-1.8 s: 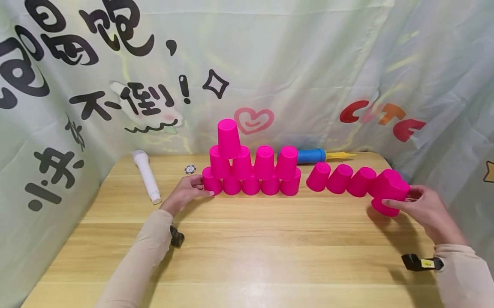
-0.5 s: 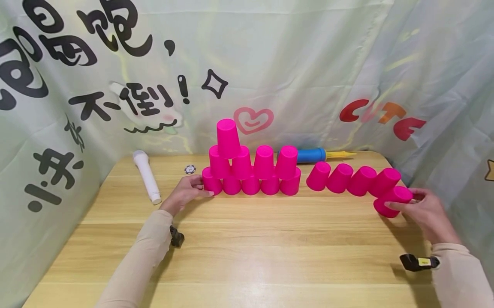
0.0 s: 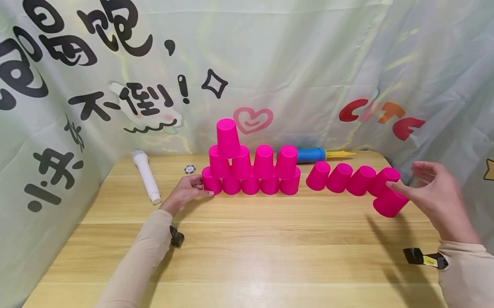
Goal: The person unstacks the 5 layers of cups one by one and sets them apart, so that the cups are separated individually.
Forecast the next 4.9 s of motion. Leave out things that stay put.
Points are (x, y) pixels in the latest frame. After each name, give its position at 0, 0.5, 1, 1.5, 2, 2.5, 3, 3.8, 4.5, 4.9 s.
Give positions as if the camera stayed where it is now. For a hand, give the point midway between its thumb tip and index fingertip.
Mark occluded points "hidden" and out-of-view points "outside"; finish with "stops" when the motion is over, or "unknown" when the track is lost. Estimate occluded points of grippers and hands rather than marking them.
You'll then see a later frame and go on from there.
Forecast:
pink plastic cup: (228, 138) (228, 138) (228, 138) (228, 138) (228, 137) (231, 141) (264, 162) (344, 183) (362, 198) (362, 198)
right hand: (408, 172) (347, 157) (278, 147) (238, 136) (230, 135) (234, 139) (269, 160) (352, 182) (372, 196) (372, 197)

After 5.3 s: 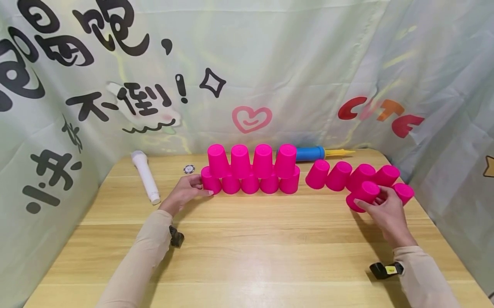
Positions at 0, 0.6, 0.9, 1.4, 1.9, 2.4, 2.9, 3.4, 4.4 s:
pink plastic cup: (285, 161) (285, 161) (285, 161) (285, 161) (286, 161) (286, 160) (293, 164) (312, 178) (334, 196)
right hand: (373, 193) (381, 171) (367, 161) (316, 160) (295, 154) (291, 153) (298, 157) (319, 172) (344, 188)

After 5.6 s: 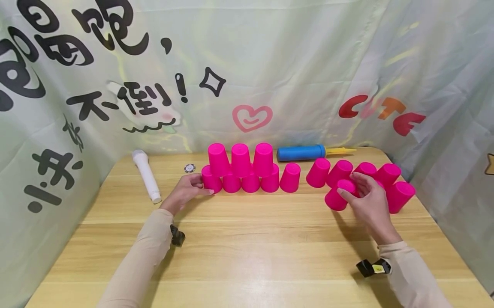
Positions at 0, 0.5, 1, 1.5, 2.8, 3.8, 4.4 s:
pink plastic cup: (263, 159) (263, 159) (263, 159) (263, 160) (291, 176) (316, 195) (321, 194)
right hand: (352, 180) (340, 163) (292, 159) (269, 154) (296, 170) (324, 189) (329, 189)

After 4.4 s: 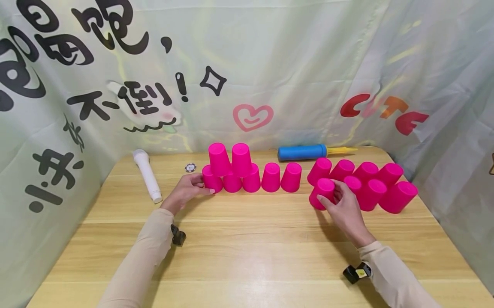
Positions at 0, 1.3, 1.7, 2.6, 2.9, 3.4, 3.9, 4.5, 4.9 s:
pink plastic cup: (242, 159) (242, 159) (242, 159) (242, 159) (245, 161) (266, 184) (306, 207) (327, 217) (331, 217)
right hand: (330, 189) (301, 163) (269, 160) (243, 155) (246, 156) (267, 180) (308, 203) (333, 213) (338, 213)

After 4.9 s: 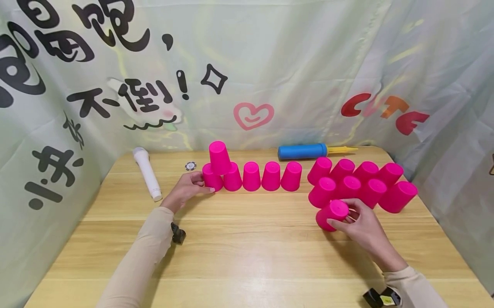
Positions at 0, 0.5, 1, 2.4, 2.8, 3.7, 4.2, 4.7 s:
pink plastic cup: (219, 157) (219, 157) (219, 157) (219, 156) (220, 156) (283, 169) (353, 181) (375, 199)
right hand: (338, 212) (343, 204) (335, 181) (221, 153) (221, 153) (288, 163) (360, 174) (386, 194)

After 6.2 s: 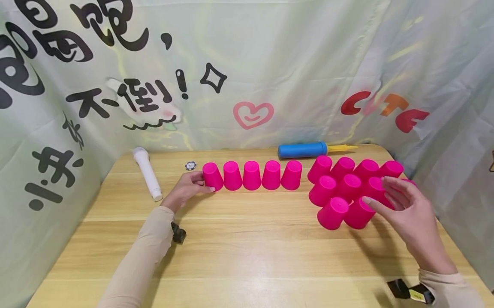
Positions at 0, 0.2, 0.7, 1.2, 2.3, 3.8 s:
pink plastic cup: (291, 175) (291, 175) (291, 175) (291, 175) (297, 165) (408, 209)
right hand: (381, 188) (369, 175) (321, 161) (299, 163) (302, 160) (424, 202)

